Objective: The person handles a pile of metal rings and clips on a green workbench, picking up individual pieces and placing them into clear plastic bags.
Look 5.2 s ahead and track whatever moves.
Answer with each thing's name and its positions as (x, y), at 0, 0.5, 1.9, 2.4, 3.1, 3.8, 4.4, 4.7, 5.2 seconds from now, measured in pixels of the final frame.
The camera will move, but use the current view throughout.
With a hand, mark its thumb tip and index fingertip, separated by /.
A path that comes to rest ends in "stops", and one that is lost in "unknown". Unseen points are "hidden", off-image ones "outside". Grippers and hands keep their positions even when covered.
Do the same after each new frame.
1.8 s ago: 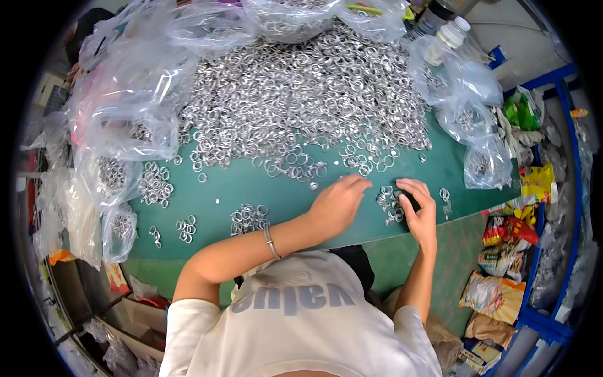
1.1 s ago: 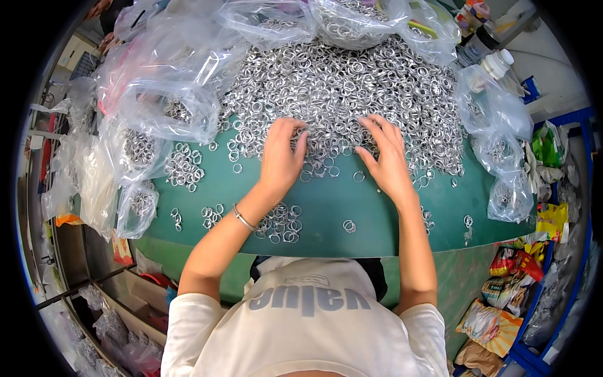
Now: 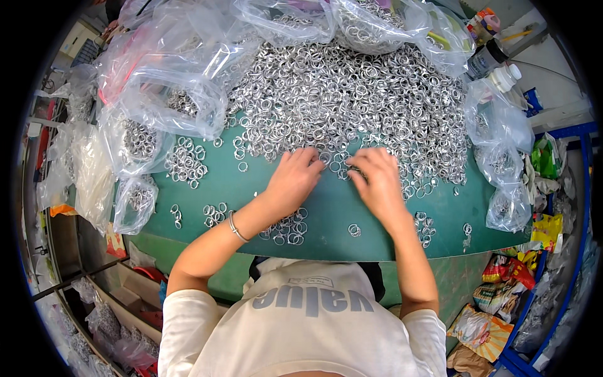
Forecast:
left hand: (316, 179)/(321, 167) (308, 160)/(313, 145) (308, 171)/(313, 162) (307, 168)/(314, 163) (398, 226)/(405, 211) (369, 172)/(375, 163) (367, 181)/(374, 168) (375, 179)/(380, 171) (371, 166)/(374, 155)
right hand: (352, 174)/(352, 164) (339, 175)/(342, 170) (347, 173)/(350, 167) (374, 170)/(377, 165) (422, 208)/(426, 199) (383, 158)/(381, 156) (411, 220)/(413, 216) (404, 200)/(409, 192) (409, 180)/(404, 179)

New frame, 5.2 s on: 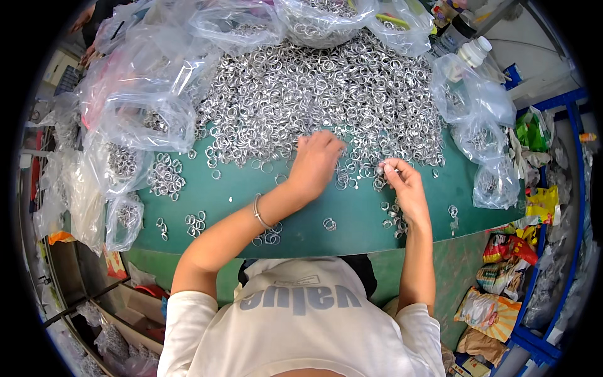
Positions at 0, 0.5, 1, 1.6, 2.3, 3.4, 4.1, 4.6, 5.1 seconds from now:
silver metal ring: hidden hidden hidden (428, 200) (336, 203) (187, 191) (179, 197) stops
small stack of silver rings: (330, 224) (330, 224) (330, 224) (390, 206) hidden hidden hidden hidden hidden
left hand: (341, 158)/(343, 147) (355, 204)/(364, 189) (353, 189)/(358, 177) (379, 207)/(389, 196) (250, 207)/(253, 195) (205, 233)/(187, 221) (237, 261)/(239, 257) (262, 264)/(273, 264) (259, 196)/(258, 182)
right hand: (382, 167)/(377, 166) (384, 182)/(390, 168) (391, 207)/(394, 198) (418, 202)/(416, 189) (338, 203)/(325, 190) (196, 191)/(193, 175) (286, 216)/(272, 200) (299, 197)/(296, 185) (286, 214)/(286, 207)

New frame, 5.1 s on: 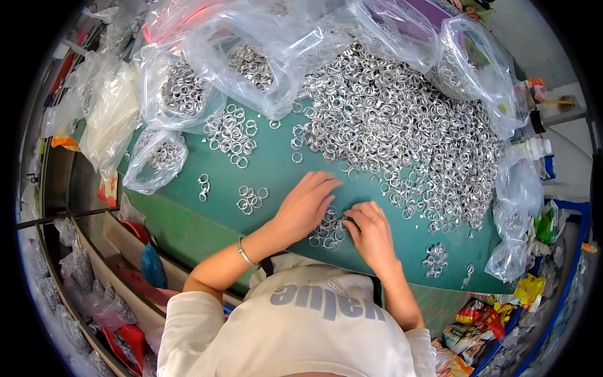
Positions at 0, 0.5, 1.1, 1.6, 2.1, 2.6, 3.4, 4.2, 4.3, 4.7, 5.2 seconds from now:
silver ring with clip: hidden hidden hidden hidden hidden hidden (382, 188) (366, 182) (367, 183) (371, 193) (373, 200)
silver metal ring: hidden hidden (388, 203) (437, 246) hidden hidden hidden hidden hidden hidden hidden
left hand: (332, 198)/(339, 184) (345, 177)/(341, 172) (340, 204)/(349, 194) (363, 215)/(373, 204) (367, 211)/(375, 205) (382, 199)/(396, 191) (379, 193)/(379, 184) (361, 174)/(363, 172) (361, 174)/(365, 174) (366, 188)/(371, 186) (373, 208)/(381, 198)
right hand: (346, 222)/(349, 217) (359, 209)/(365, 204) (392, 205)/(392, 204) (440, 245)/(441, 243) (392, 210)/(400, 205) (387, 208)/(393, 203) (417, 196)/(422, 192) (379, 202)/(389, 187) (377, 201)/(383, 186) (376, 200)/(372, 188) (386, 199)/(377, 197)

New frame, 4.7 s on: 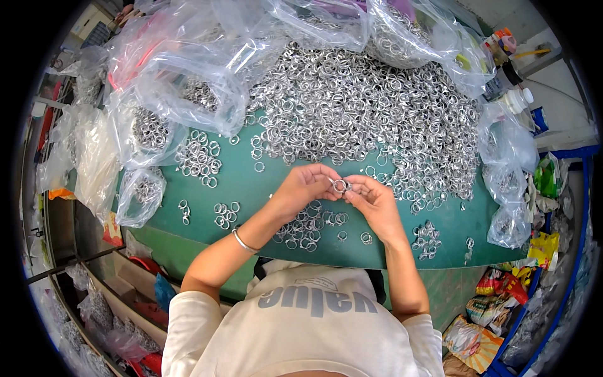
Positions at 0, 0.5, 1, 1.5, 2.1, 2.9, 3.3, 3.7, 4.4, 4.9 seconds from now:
silver ring with clip: (340, 186) (342, 193) (345, 192) (337, 183) (329, 181) (340, 191) (338, 209) (341, 211) (326, 192) (317, 181)
left hand: (333, 182)/(339, 179) (343, 202)/(349, 190) (336, 194)/(338, 184) (333, 187)/(332, 186) (320, 175)/(329, 180) (326, 199)/(327, 192) (330, 218)/(334, 209) (332, 218)/(335, 209) (321, 199)/(321, 193) (314, 195)/(313, 181)
right hand: (347, 192)/(341, 180) (355, 189)/(347, 189) (352, 196)/(350, 193) (355, 203)/(352, 195) (350, 187)/(351, 172) (346, 195)/(341, 192) (343, 208)/(340, 202) (350, 206)/(342, 203) (344, 208)/(339, 201) (334, 183)/(340, 178)

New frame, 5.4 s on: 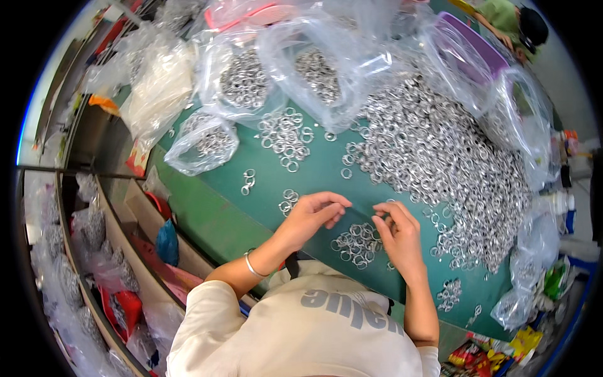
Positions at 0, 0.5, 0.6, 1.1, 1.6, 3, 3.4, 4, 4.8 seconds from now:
silver ring with clip: (345, 206) (225, 166) hidden hidden hidden hidden hidden hidden hidden
silver ring with clip: hidden hidden hidden hidden hidden hidden (379, 166) (368, 205) (249, 179)
left hand: (336, 205)/(345, 203) (224, 171)/(225, 162) (207, 156)/(210, 146) (202, 161)/(188, 147) (256, 198)/(262, 178) (371, 178)/(383, 146) (376, 173)/(385, 159) (361, 207)/(371, 195) (246, 183)/(250, 175)
right hand: (373, 221)/(376, 209) (366, 223)/(367, 213) (364, 225)/(364, 214) (381, 225)/(383, 214) (408, 208)/(420, 189) (435, 187)/(439, 180) (407, 207)/(412, 199) (372, 216)/(376, 210) (376, 210)/(377, 201)

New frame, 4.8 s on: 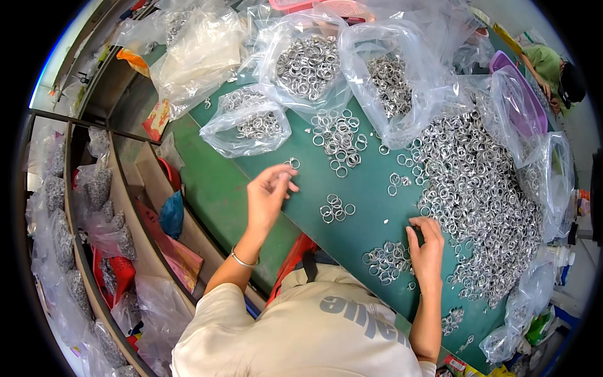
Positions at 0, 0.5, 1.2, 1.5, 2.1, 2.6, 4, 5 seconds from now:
silver ring with clip: (290, 172) (317, 165) hidden hidden hidden hidden hidden hidden
silver metal ring: hidden hidden hidden hidden (417, 206) (425, 214) (419, 210) (408, 222)
left hand: (286, 175)/(292, 168) (311, 167)/(314, 160) (315, 182)/(318, 166) (388, 193)/(399, 170) (396, 188)/(403, 173) (397, 98)/(394, 76) (376, 216)/(388, 202) (347, 172)/(354, 157)
right hand: (410, 230)/(413, 222) (403, 233)/(406, 224) (430, 221)/(439, 210) (411, 192)/(417, 184) (416, 212)/(418, 206) (417, 213)/(419, 208) (419, 212)/(424, 209) (408, 222)/(410, 219)

